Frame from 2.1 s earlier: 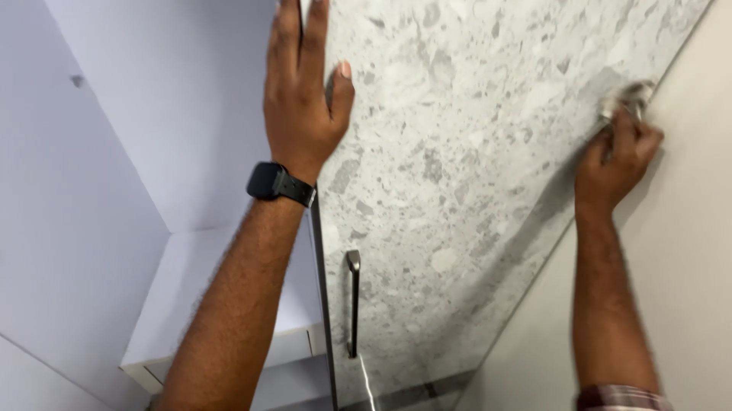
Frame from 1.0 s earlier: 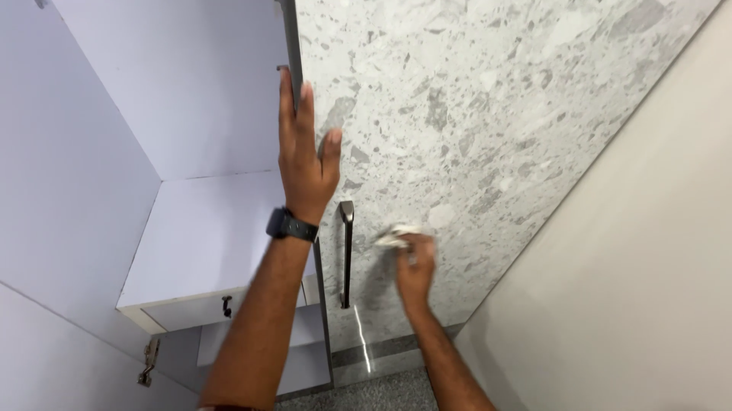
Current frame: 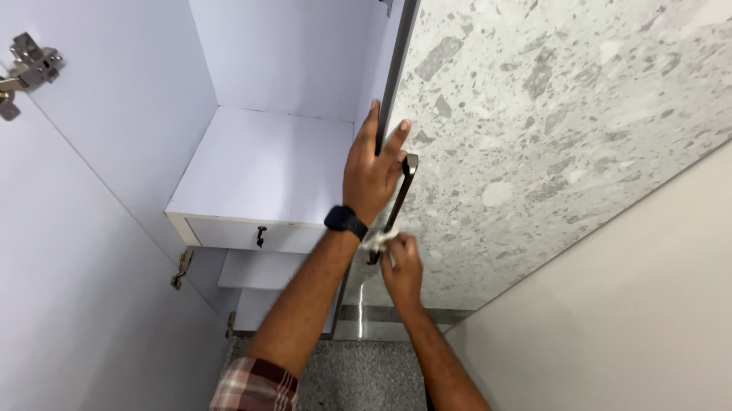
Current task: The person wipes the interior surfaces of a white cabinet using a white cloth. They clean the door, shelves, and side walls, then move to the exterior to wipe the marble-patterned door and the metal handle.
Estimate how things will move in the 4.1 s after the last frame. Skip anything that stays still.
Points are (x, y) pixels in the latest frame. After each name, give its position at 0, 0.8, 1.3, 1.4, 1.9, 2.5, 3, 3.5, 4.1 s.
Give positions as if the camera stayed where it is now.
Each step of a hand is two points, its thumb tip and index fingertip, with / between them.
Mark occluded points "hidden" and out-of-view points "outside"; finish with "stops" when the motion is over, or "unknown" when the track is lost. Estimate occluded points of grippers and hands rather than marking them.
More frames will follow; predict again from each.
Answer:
white cloth: (381, 240) (388, 256) (391, 252) (393, 249) (398, 246) (384, 264) (379, 268) (380, 267) (388, 270)
left hand: (407, 148)/(408, 121) (404, 206)/(402, 209) (406, 205)/(405, 217) (405, 206)/(405, 219) (407, 208)/(409, 220) (407, 207)/(408, 219) (407, 206)/(409, 219) (407, 207)/(408, 221) (404, 208)/(403, 223)
right hand: (385, 250)/(386, 242) (385, 263)/(388, 256) (384, 260)/(386, 250) (385, 255)/(387, 245) (387, 258)/(388, 246) (386, 268)/(389, 257) (377, 275)/(384, 269) (375, 269)/(386, 260) (378, 266)/(390, 258)

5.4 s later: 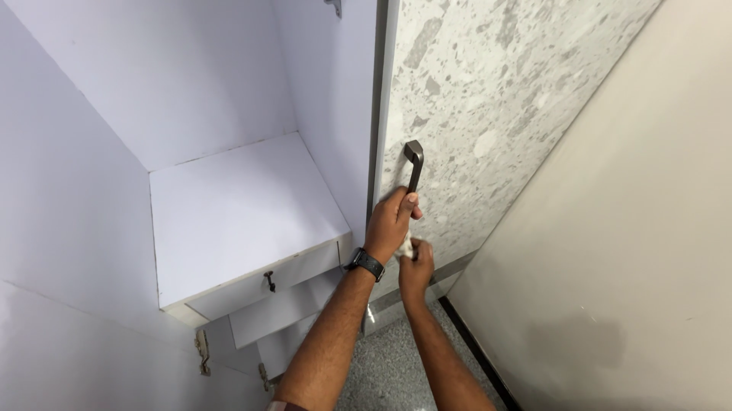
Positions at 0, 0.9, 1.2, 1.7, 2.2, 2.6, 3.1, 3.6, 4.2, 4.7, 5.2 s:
white cloth: (406, 247) (402, 252) (415, 232) (405, 248) (397, 239) (394, 236) (390, 232) (393, 228) (389, 219) (397, 185) (403, 195)
left hand: (416, 194)/(417, 208) (417, 194)/(419, 206) (417, 195)/(418, 207) (418, 194)/(421, 206) (391, 222)/(400, 221) (385, 256)/(390, 241) (402, 260)/(395, 248) (400, 254)/(397, 250) (403, 244)/(403, 238) (401, 240)/(400, 239) (401, 235)/(399, 237)
right hand: (406, 252)/(410, 243) (397, 251)/(407, 240) (405, 261)/(404, 241) (396, 246)/(406, 233) (395, 244)/(399, 235) (402, 233)/(405, 223) (401, 231)/(403, 221) (405, 227)/(406, 218) (402, 216)/(405, 204) (412, 178)/(411, 171) (417, 196)/(411, 190)

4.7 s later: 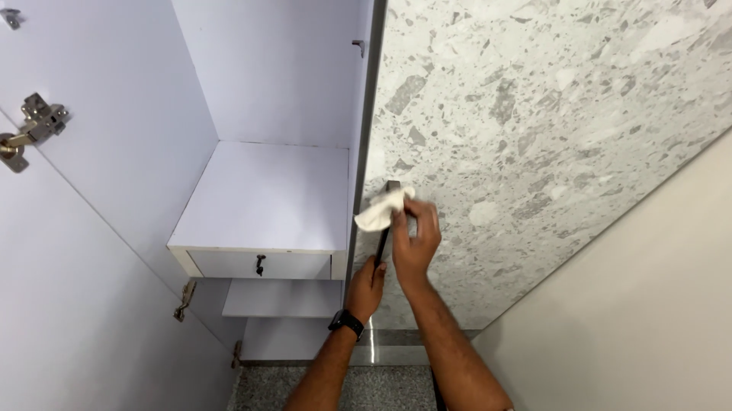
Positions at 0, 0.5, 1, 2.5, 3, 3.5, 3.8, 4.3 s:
white cloth: (382, 210) (385, 222) (404, 226) (424, 255) (492, 248) (553, 242) (543, 245) (555, 241)
left hand: (382, 268)/(383, 266) (383, 262)/(382, 264) (383, 260)/(381, 266) (385, 263)/(382, 269) (376, 256)/(375, 263) (371, 255)/(371, 264) stops
right hand: (399, 209)/(399, 202) (400, 228)/(394, 219) (413, 241)/(409, 223) (430, 253)/(436, 250) (505, 241)/(511, 232) (546, 240)/(561, 232) (548, 240)/(561, 234) (568, 234)/(573, 236)

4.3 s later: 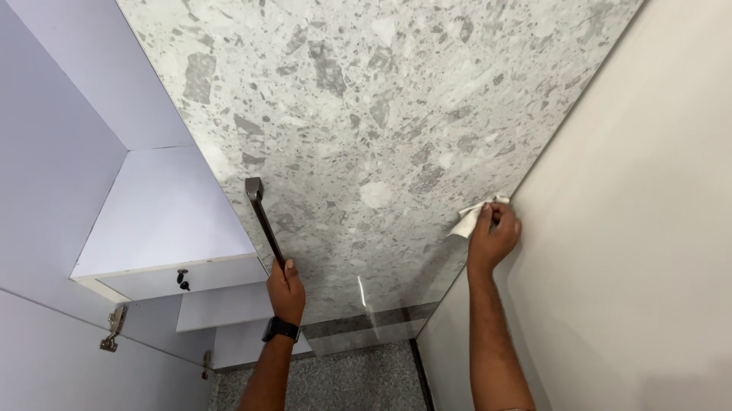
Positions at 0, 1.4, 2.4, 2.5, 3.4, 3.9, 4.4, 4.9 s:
white cloth: (474, 216) (408, 218) (320, 206) (315, 198) (377, 186) (424, 190) (462, 186) (502, 195)
left hand: (290, 260)/(295, 269) (292, 261)/(296, 268) (307, 264)/(306, 269) (306, 266)/(305, 270) (303, 262)/(305, 267) (300, 259)/(302, 262) (281, 190)/(269, 178) (279, 188)/(274, 181)
right hand: (484, 207)/(489, 208) (418, 212)/(423, 210) (321, 202)/(324, 194) (326, 190)/(330, 183) (382, 187)/(384, 179) (426, 194)/(428, 187) (456, 184)/(461, 176) (501, 199)/(511, 187)

